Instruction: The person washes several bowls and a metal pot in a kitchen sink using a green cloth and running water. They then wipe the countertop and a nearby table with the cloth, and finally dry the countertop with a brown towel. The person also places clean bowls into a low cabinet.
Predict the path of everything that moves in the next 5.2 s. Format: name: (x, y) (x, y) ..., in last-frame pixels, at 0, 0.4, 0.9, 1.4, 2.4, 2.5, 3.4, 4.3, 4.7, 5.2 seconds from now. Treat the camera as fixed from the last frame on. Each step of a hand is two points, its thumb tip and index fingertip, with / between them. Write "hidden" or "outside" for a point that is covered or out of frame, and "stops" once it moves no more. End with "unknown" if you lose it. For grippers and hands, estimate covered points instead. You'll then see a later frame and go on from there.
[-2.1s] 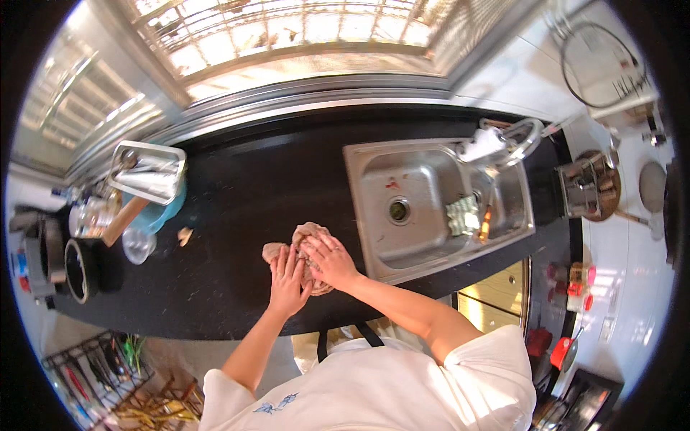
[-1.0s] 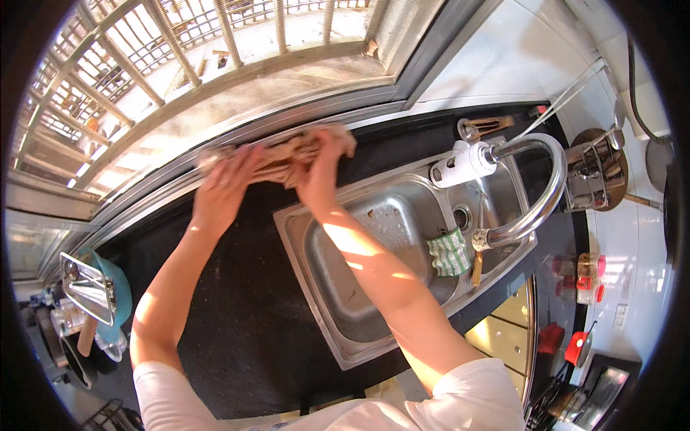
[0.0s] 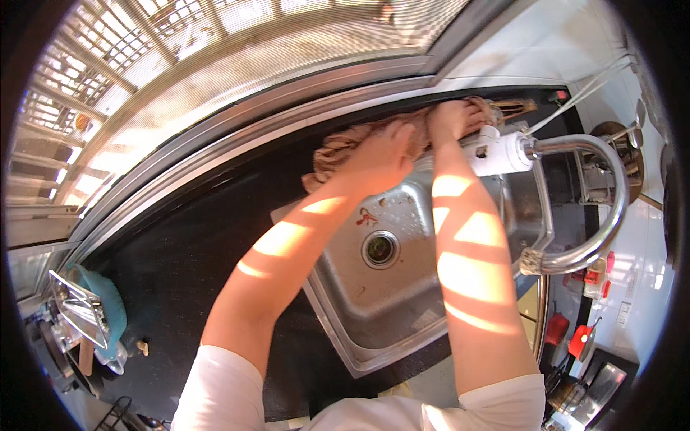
brown towel: (399, 136) (387, 140) (239, 259) (366, 373) (426, 338) (416, 343) (190, 389) (102, 340) (94, 362) (149, 405)
black pot with rice and a white paddle: (82, 369) (82, 369) (82, 369) (82, 369) (82, 369) (82, 369) (82, 369) (121, 413) (133, 427) (132, 429)
left hand: (401, 162)/(408, 134) (367, 181)/(372, 157) (234, 303)/(225, 279) (345, 397)/(361, 382) (410, 369)/(418, 352) (401, 373)/(408, 356) (187, 374)/(175, 362) (155, 427)/(158, 429) outside outside
right hand: (452, 104)/(467, 103) (439, 104)/(458, 101) (285, 248)/(302, 227) (414, 349)/(422, 334) (461, 310)/(478, 293) (453, 314)/(471, 298) (223, 405)/(192, 383) (110, 337)/(96, 324) (106, 365)/(96, 359) (169, 405)/(154, 399)

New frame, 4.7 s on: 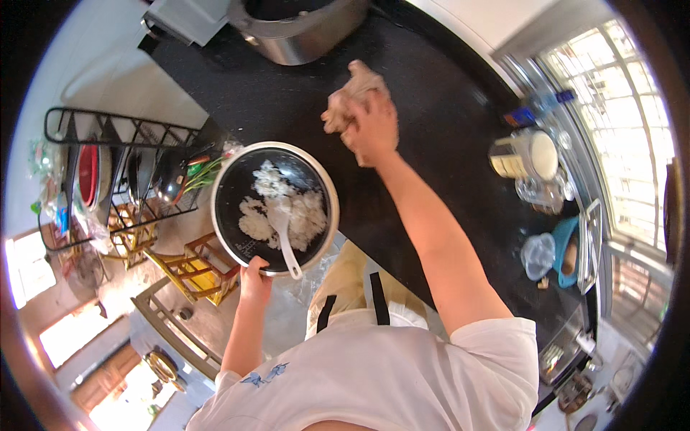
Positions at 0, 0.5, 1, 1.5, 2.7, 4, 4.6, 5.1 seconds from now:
brown towel: (357, 103) (404, 234) (460, 312) (459, 317) (487, 314) stops
black pot with rice and a white paddle: (275, 209) (302, 233) (370, 267) (483, 260) (526, 261) stops
white bowl: hidden hidden hidden hidden hidden (297, 266) (400, 212) (401, 209)
yellow cabinet door with dark inner face: hidden hidden hidden hidden hidden (271, 243) (280, 237) (284, 232)
left hand: (263, 261)/(259, 248) (261, 247)/(262, 244) (319, 247)/(321, 250) (436, 260)/(450, 236) (349, 253)/(353, 249) (267, 268)/(261, 257) (257, 271)/(253, 255) (259, 273)/(254, 257)
right hand: (353, 124)/(351, 103) (409, 260)/(414, 242) (443, 328)/(463, 330) (440, 326)/(463, 328) (413, 296)/(405, 286) (381, 322)/(388, 314) (427, 205)/(425, 206) (437, 200)/(435, 196)

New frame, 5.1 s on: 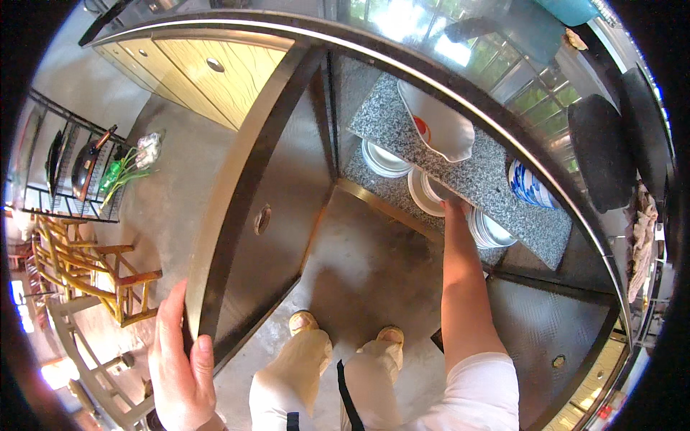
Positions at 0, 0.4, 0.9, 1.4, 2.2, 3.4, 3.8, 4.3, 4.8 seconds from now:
white bowl: (436, 189) (441, 248) hidden (600, 346) (641, 248) (655, 261) (654, 259) (653, 253) (647, 251)
yellow cabinet door with dark inner face: (262, 210) (346, 241) (450, 249) (596, 275) hidden hidden hidden hidden hidden
yellow cabinet door with dark inner face: (544, 350) (544, 350) (544, 350) (543, 352) (504, 317) hidden hidden hidden hidden
left hand: (200, 333)/(180, 285) (316, 361)/(287, 309) (484, 302)/(432, 291) (586, 359)/(581, 324) (637, 235)/(618, 212) (653, 266)/(647, 255) (655, 269)/(649, 258) (655, 264)/(649, 253) (650, 246)/(641, 243)
right hand: (470, 173)/(462, 174) (433, 258)/(437, 252) (533, 429)/(549, 397) (584, 369)/(583, 353) (529, 324)/(525, 316) (636, 282)/(642, 273) (631, 259)/(637, 248) (630, 258)/(634, 249) (644, 265)/(642, 250)

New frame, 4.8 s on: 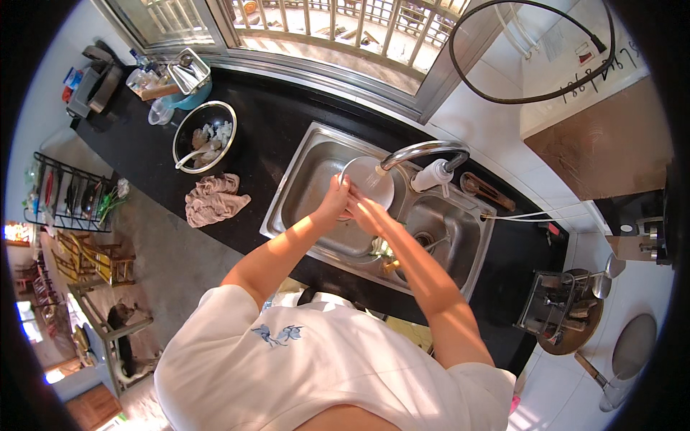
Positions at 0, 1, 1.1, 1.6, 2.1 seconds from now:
white bowl: (368, 183) (358, 177) (349, 178) (338, 183) (236, 164)
left hand: (352, 176)/(352, 177) (344, 180)/(354, 160) (336, 184)/(350, 164) (322, 192)/(333, 170) (218, 176)/(221, 159)
right hand: (352, 202)/(352, 184) (468, 191)/(453, 190) (472, 186)/(454, 188) (413, 213)/(416, 209) (248, 184)/(259, 158)

